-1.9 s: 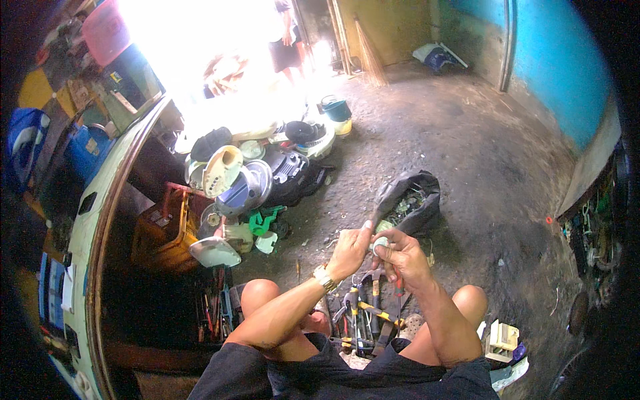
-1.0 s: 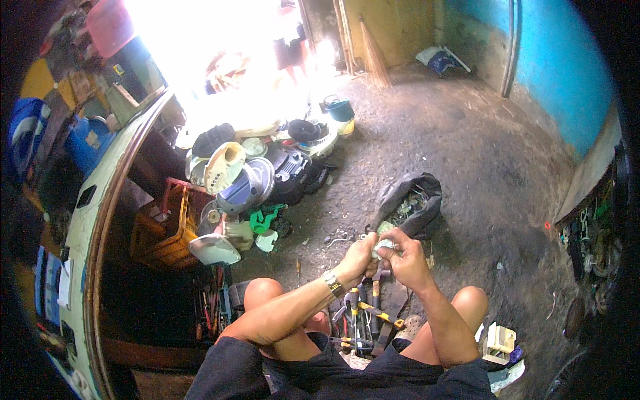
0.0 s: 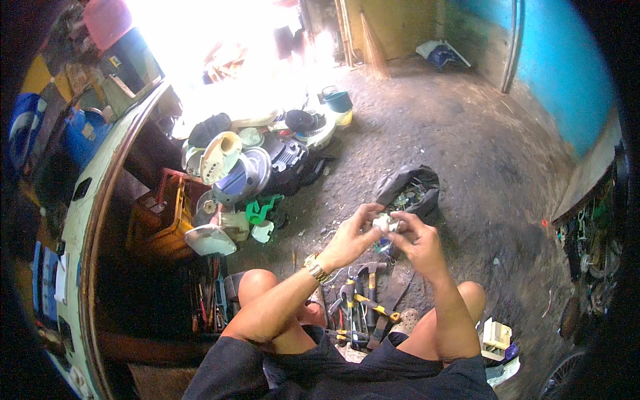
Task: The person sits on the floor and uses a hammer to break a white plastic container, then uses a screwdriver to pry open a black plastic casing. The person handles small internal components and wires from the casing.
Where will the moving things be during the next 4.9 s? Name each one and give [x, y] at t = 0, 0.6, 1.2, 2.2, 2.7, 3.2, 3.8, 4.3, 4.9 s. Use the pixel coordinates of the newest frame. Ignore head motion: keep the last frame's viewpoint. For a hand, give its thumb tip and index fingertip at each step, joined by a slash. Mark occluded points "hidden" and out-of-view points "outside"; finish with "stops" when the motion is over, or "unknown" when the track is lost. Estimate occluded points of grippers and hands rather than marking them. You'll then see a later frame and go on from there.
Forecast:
small white plastic component: [384, 223] [385, 223] [398, 219] hidden hidden hidden hidden hidden hidden
black plastic casing with white label: [233, 288] [233, 288] [233, 288] [233, 288] [233, 288] [233, 288] [233, 288] [233, 288] [252, 303]
silver ratchet wrench: hidden hidden hidden [374, 242] [374, 242] [374, 242] [369, 242] [372, 273] [373, 312]
yellow and black cutting tool: [376, 307] [376, 307] [376, 307] [376, 307] [376, 306] [355, 310] stops
left hand: [382, 222]/[383, 217] [386, 238]/[385, 212] [397, 232]/[389, 214] [226, 314]/[234, 317] [173, 261]/[179, 251] [251, 255]/[255, 259] [297, 264]/[294, 259] [310, 281]/[298, 275] [271, 327]/[263, 315]
right hand: [390, 237]/[394, 215] [395, 232]/[394, 217] [413, 219]/[405, 212] [388, 212]/[389, 212] [364, 306]/[374, 298] [377, 288]/[380, 286] [384, 254]/[388, 251] [379, 331]/[384, 329] [368, 315]/[376, 315]

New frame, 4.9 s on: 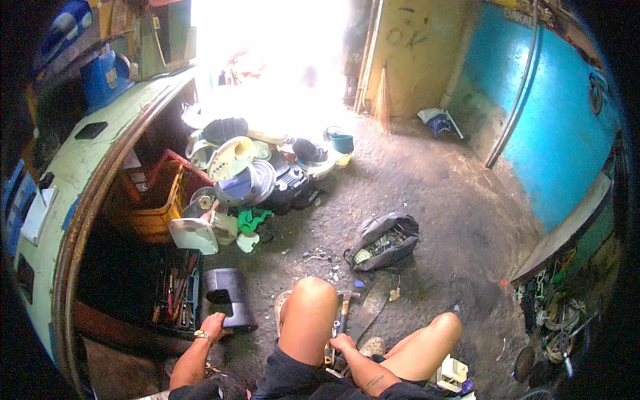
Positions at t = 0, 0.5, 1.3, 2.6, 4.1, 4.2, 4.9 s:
black plastic casing with white label: [229, 299] [251, 199] [283, 266] [288, 266] [288, 281] stops
screwdriver with black and yellow handle: [304, 325] [304, 325] [304, 325] [345, 286] [307, 229] [313, 223] [314, 224]
left hand: [230, 331]/[225, 318] [239, 190]/[243, 189] [268, 263]/[273, 270] [284, 272]/[273, 269] [280, 279]/[275, 273] stops
right hand: [327, 340]/[335, 342] [331, 306]/[334, 306] [339, 333]/[338, 334] [344, 286]/[348, 284] [305, 230]/[312, 211] [305, 228]/[314, 210] [313, 215]/[323, 201]

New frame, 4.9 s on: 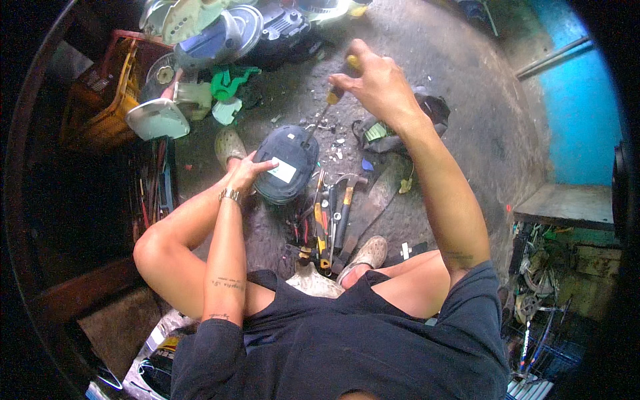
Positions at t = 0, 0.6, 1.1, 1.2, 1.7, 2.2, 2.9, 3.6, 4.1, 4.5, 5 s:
black plastic casing with white label: [286, 164] [284, 163] [283, 165] [284, 164] [300, 158] [280, 160] [278, 165] [276, 172] [278, 164] stops
screwdriver with black and yellow handle: [335, 94] [355, 94] [319, 114] [315, 105] [330, 107] [323, 112] [318, 112] [321, 113] [328, 107] [320, 111] [320, 113]
left hand: [276, 164]/[269, 152] [273, 162]/[268, 152] [273, 164]/[268, 153] [275, 164]/[268, 150] [296, 152]/[282, 122] [313, 137]/[311, 138] [318, 136]/[314, 134] [320, 134]/[314, 132] [319, 132]/[316, 131] [319, 134]/[314, 134] [316, 135]/[310, 133]
right hand: [334, 78]/[353, 58] [357, 78]/[379, 68] [316, 95]/[343, 78] [309, 91]/[330, 72] [321, 91]/[344, 72] [327, 103]/[332, 84] [329, 112]/[321, 94] [344, 110]/[320, 103] [339, 104]/[335, 77] [323, 105]/[322, 84] [319, 104]/[325, 79]

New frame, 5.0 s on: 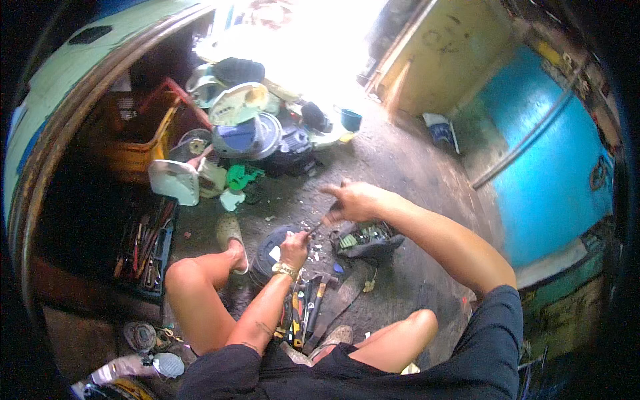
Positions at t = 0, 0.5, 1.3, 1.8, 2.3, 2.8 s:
black plastic casing with white label: [276, 254] [281, 252] [281, 257] [282, 257] [290, 260] [314, 268]
screwdriver with black and yellow handle: [326, 220] [335, 232] [358, 266] stops
left hand: [311, 238]/[307, 236] [313, 244]/[303, 229] [275, 242]/[261, 237] [266, 241]/[264, 239] [275, 245]/[271, 242] [307, 259]/[298, 251]
right hand: [330, 214]/[334, 198] [334, 227]/[333, 207] [301, 244]/[303, 243] [303, 239]/[306, 238] [310, 238]/[313, 238] [334, 252]/[333, 253]

